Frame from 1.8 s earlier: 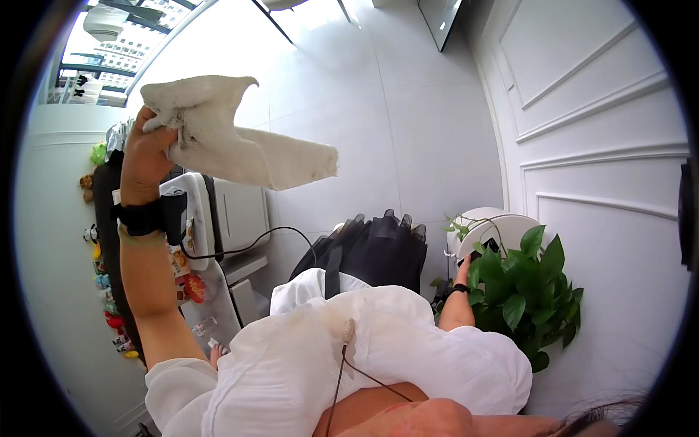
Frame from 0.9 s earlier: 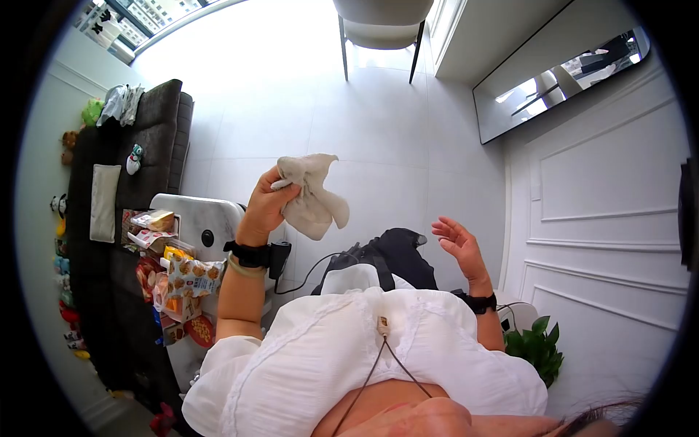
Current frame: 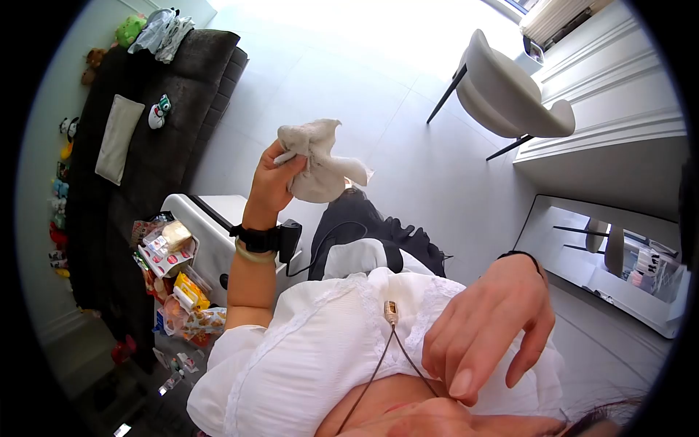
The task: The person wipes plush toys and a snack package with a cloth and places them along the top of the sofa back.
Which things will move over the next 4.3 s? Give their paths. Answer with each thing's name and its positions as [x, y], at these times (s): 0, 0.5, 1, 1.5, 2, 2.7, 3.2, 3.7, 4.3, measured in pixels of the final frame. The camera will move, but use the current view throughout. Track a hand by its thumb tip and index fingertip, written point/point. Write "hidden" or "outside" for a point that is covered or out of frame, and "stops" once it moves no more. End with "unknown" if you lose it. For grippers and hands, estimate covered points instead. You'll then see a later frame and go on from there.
beige cleaning cloth: [319, 162] [252, 14] outside [172, 25] [152, 50] [143, 66] [135, 76] [166, 70] [165, 56]
left hand: [298, 158]/[305, 134] [242, 15]/[248, 5] outside [155, 34]/[163, 32] [132, 74]/[135, 74] [132, 90]/[132, 87] [136, 75]/[136, 78] [138, 110]/[139, 103] [141, 89]/[141, 94]
right hand: [505, 384]/[446, 405] outside outside [181, 13]/[181, 18] [163, 26]/[165, 31] [149, 47]/[152, 48] [136, 72]/[139, 75] [166, 62]/[171, 62] [165, 50]/[170, 49]

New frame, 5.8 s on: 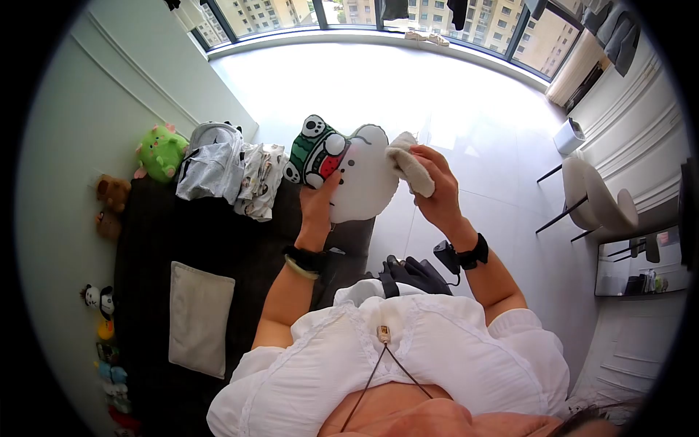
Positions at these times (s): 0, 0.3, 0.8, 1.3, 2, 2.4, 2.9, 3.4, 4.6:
beige cleaning cloth: [408, 165] [428, 203] [413, 214] [409, 232] [380, 245] [383, 245] [384, 238] [380, 242] [404, 239]
white dog plush with watermelon: [344, 167] [312, 168] [315, 167] [331, 177] [336, 163] [344, 160] [350, 151] [353, 154] [357, 162]
left hand: [338, 175]/[332, 164] [299, 173]/[296, 165] [303, 177]/[299, 163] [316, 184]/[307, 165] [325, 222]/[326, 220] [296, 219]/[293, 220] [334, 220]/[333, 215] [333, 215]/[333, 216] [309, 209]/[327, 191]
right hand: [413, 184]/[408, 160] [424, 201]/[425, 190] [402, 204]/[401, 196] [375, 198]/[378, 198] [363, 197]/[363, 207] [373, 192]/[370, 203] [376, 190]/[374, 199] [372, 196]/[372, 201] [400, 190]/[390, 199]

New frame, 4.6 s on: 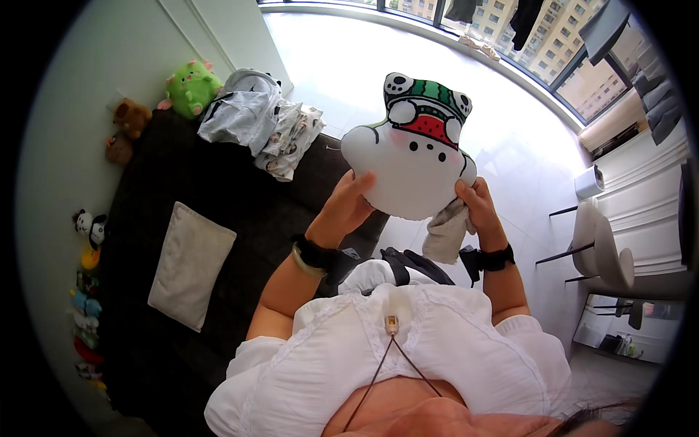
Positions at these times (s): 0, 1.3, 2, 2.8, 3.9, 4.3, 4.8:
beige cleaning cloth: [448, 231] [435, 224] [436, 195] [465, 186] [400, 230] [436, 191] [431, 175]
white dog plush with watermelon: [413, 144] [389, 136] [390, 183] [397, 206] [374, 168] [351, 172] [350, 179]
left hand: [369, 174]/[387, 162] [358, 169]/[362, 151] [366, 173]/[392, 168] [396, 214]/[402, 181] [353, 157]/[378, 148] [309, 157]/[341, 142] [319, 173]/[349, 154]
right hand: [459, 182]/[442, 189] [451, 186]/[440, 185] [418, 220]/[423, 175] [448, 186]/[469, 144] [409, 242]/[392, 225] [424, 200]/[436, 169] [421, 189]/[429, 154]

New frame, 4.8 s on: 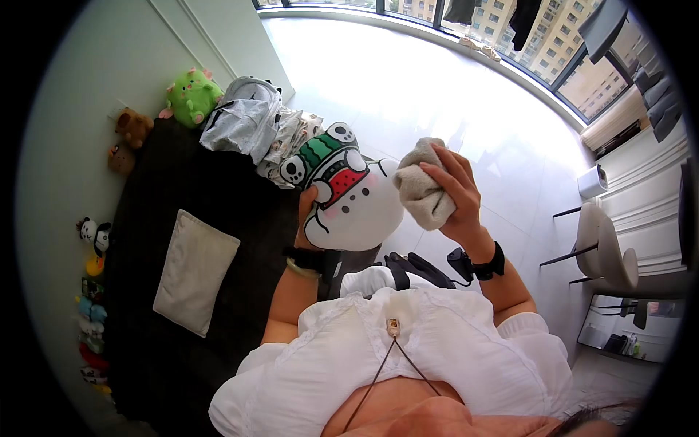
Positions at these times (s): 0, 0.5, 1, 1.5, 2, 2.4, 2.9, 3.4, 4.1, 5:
beige cleaning cloth: [424, 186] [376, 233] [443, 213] [425, 225] [395, 230] [377, 227] [357, 206] [376, 189] [269, 294] [236, 295]
white dog plush with watermelon: [345, 190] [351, 182] [345, 189] [370, 202] [344, 213] [331, 222] [314, 209] [324, 169] [250, 234] [214, 256]
left hand: [314, 185]/[344, 165] [346, 179]/[348, 163] [306, 188]/[340, 169] [308, 243]/[317, 236] [330, 331]/[328, 330] [346, 343]/[341, 345] [335, 393]/[343, 385] [329, 433]/[334, 424] [227, 375]/[235, 375] [189, 309]/[183, 302]
right hand: [415, 199]/[421, 165] [391, 242]/[369, 224] [456, 201]/[424, 191] [424, 208]/[410, 203] [390, 214]/[380, 212] [370, 210]/[360, 214] [351, 191]/[344, 197] [373, 172]/[361, 174] [263, 283]/[268, 266] [234, 283]/[234, 273]

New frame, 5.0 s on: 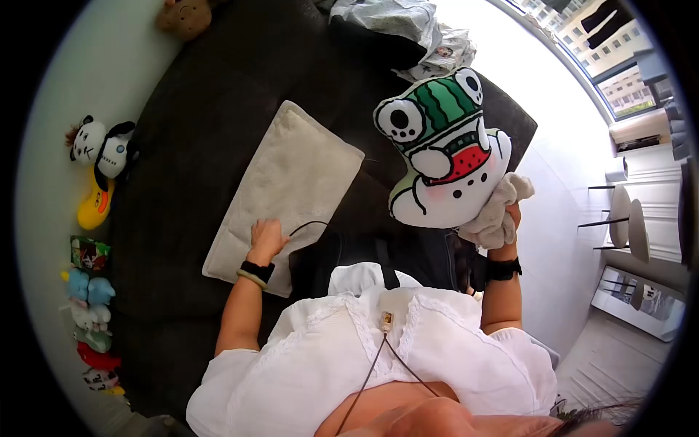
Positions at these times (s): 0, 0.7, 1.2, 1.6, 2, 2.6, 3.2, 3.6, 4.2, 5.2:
beige cleaning cloth: [495, 214] [424, 133] [377, 84] [332, 138] [325, 90] [351, 143] [337, 159] [375, 76] [379, 112] [343, 119]
white dog plush with watermelon: [444, 153] [332, 159] [258, 106] [242, 110] [271, 83] [255, 92] [222, 104] [255, 117] [286, 124] [183, 124]
left hand: [290, 236]/[275, 224] [314, 172]/[278, 110] [242, 131]/[201, 116] [219, 142]/[224, 129] [256, 133]/[269, 115] [284, 139]/[243, 113] [246, 143]/[225, 123] [230, 151]/[268, 142] [245, 149]/[272, 140] [178, 149]/[173, 134]
right hand: [504, 198]/[493, 183] [424, 127]/[414, 111] [382, 90]/[370, 62] [340, 137]/[322, 115] [321, 94]/[310, 61] [361, 152]/[335, 126] [352, 165]/[325, 143] [376, 76]/[371, 58] [365, 108]/[349, 85] [335, 111]/[332, 106]

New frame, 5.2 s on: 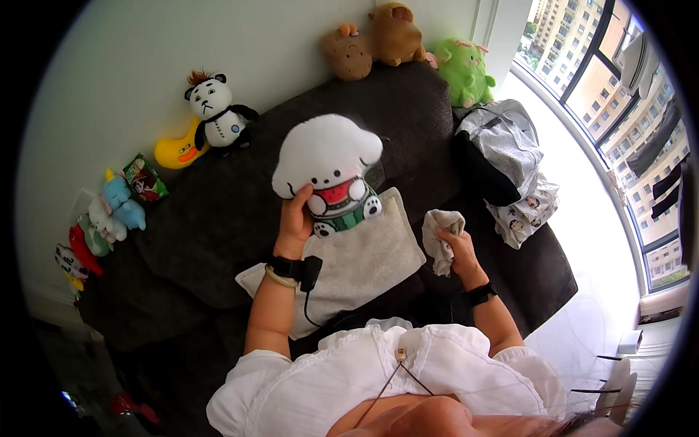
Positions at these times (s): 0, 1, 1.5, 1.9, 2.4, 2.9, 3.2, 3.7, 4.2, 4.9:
beige cleaning cloth: [440, 239] [513, 243] [504, 220] [487, 225] [488, 290] [496, 323] [502, 282] [502, 295] [493, 262] [410, 178]
white dog plush with watermelon: [330, 173] [280, 82] [276, 82] [277, 81] [283, 70] [288, 68] stops
panda plush with brown hair tuft: [217, 111] [217, 111] [217, 111] [217, 111] [217, 111] [217, 111] [214, 105] [219, 106] [233, 111] [387, 152]
left hand: [310, 187]/[308, 168] [272, 98]/[265, 99] [270, 101]/[266, 106] [270, 103]/[267, 106] [293, 89]/[278, 85] [299, 102]/[280, 94] [227, 118]/[201, 119] [224, 115]/[194, 113] [240, 127]/[222, 114] [390, 195]/[374, 163]
right hand: [439, 230]/[436, 223] [514, 234]/[511, 230] [503, 218]/[499, 211] [485, 221]/[481, 216] [491, 281]/[490, 275] [502, 316]/[503, 309] [509, 273]/[508, 265] [511, 288]/[511, 278] [498, 253]/[501, 240] [409, 194]/[414, 160]

